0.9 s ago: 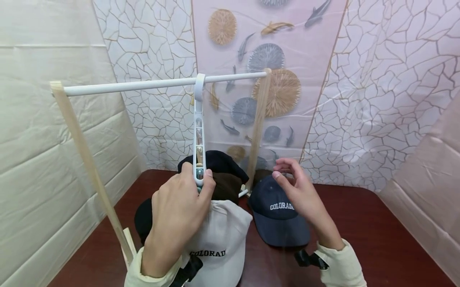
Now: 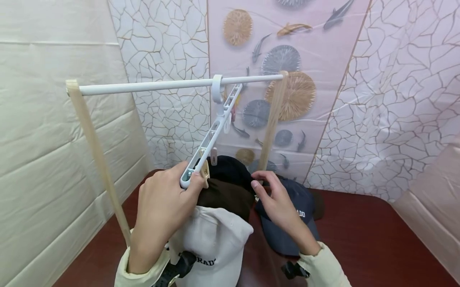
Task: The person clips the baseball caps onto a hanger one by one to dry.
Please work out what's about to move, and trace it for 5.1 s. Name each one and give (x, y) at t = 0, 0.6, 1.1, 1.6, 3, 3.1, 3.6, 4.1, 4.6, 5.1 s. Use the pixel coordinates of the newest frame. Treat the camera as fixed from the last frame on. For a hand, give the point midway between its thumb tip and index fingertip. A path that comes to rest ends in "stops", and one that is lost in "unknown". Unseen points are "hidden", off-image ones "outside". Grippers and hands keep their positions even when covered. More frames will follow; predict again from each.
white Colorado baseball cap: (213, 245) (203, 238) (200, 235) (198, 234) (184, 224) (184, 224) (184, 219) (180, 204) (179, 198) (173, 184)
brown baseball cap: (226, 199) (216, 193) (213, 192) (214, 192) (205, 190) (205, 190) (203, 188) (194, 189) (190, 187) (186, 182)
dark navy baseball cap: (231, 171) (229, 173) (228, 174) (229, 177) (231, 190) (231, 190) (229, 192) (218, 193) (213, 187) (208, 182)
left hand: (195, 182) (181, 178) (172, 174) (168, 172) (144, 144) (142, 142) (137, 135) (143, 136) (150, 137) (162, 140)
right hand: (256, 178) (245, 123) (241, 106) (239, 111) (259, 120) (262, 120) (267, 123) (271, 127) (276, 128) (281, 137)

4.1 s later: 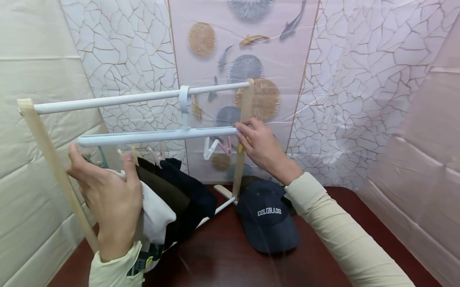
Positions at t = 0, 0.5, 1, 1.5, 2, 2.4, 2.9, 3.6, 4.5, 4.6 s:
white Colorado baseball cap: (153, 214) (152, 208) (146, 195) (137, 179) (132, 166) (134, 158) (140, 163) (154, 151) stops
brown baseball cap: (167, 197) (163, 195) (159, 192) (159, 191) (147, 167) (149, 163) (149, 154) (162, 148) hidden hidden
dark navy baseball cap: (192, 199) (186, 193) (181, 189) (179, 186) (175, 183) (177, 181) (181, 172) (188, 169) stops
left hand: (109, 148) (118, 149) (131, 151) (136, 152) (144, 152) (159, 152) (176, 158) stops
right hand: (240, 130) (244, 132) (249, 140) (251, 142) (250, 147) (247, 153) (246, 155) (241, 157) (247, 168) (248, 170)

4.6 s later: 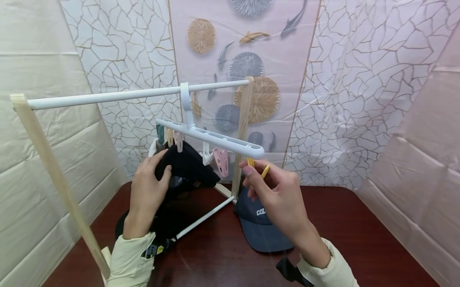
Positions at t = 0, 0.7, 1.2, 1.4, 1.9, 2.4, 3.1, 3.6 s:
white Colorado baseball cap: (152, 149) (154, 148) (139, 164) (141, 165) (142, 163) (141, 162) (141, 159) (136, 164)
dark navy baseball cap: (188, 170) (191, 172) (160, 170) (158, 171) (181, 167) (185, 165) (157, 168) (157, 165)
left hand: (174, 157) (185, 153) (206, 153) (203, 153) (182, 166) (186, 164) (208, 154) (208, 159)
right hand: (246, 169) (242, 166) (232, 174) (234, 174) (235, 177) (232, 179) (228, 182) (236, 181)

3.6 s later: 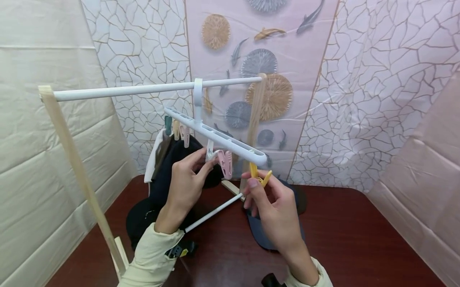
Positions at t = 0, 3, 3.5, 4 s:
dark navy baseball cap: (172, 160) (190, 165) stops
black Colorado baseball cap: (144, 221) (144, 221) (144, 221) (171, 215)
left hand: (221, 156) (180, 175) (185, 200) (181, 220)
right hand: (249, 179) (221, 146) stops

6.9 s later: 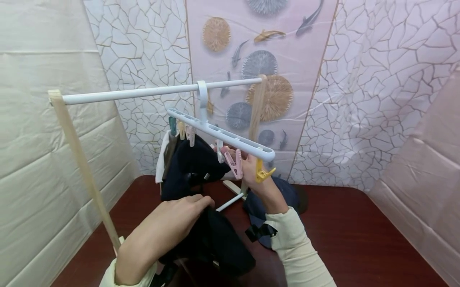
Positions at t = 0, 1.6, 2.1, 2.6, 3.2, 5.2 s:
black Colorado baseball cap: (212, 238) (211, 240) (208, 236) (220, 230) (220, 248) (216, 236)
left hand: (212, 210) (219, 210) (215, 197) (221, 198) (222, 210) (224, 195)

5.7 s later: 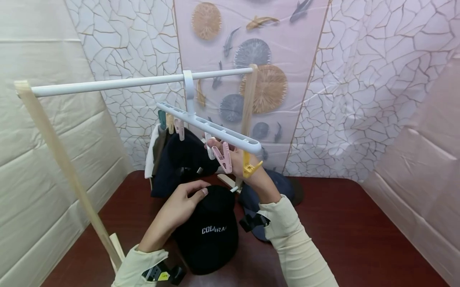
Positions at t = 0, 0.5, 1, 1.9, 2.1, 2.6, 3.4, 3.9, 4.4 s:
black Colorado baseball cap: (208, 229) (206, 223) (205, 216) (206, 202) (207, 201) (207, 201) (208, 200) (206, 200) (212, 199)
left hand: (216, 188) (211, 181) (212, 177) (210, 166) (210, 164) (209, 161) (205, 157) (203, 156) (201, 155)

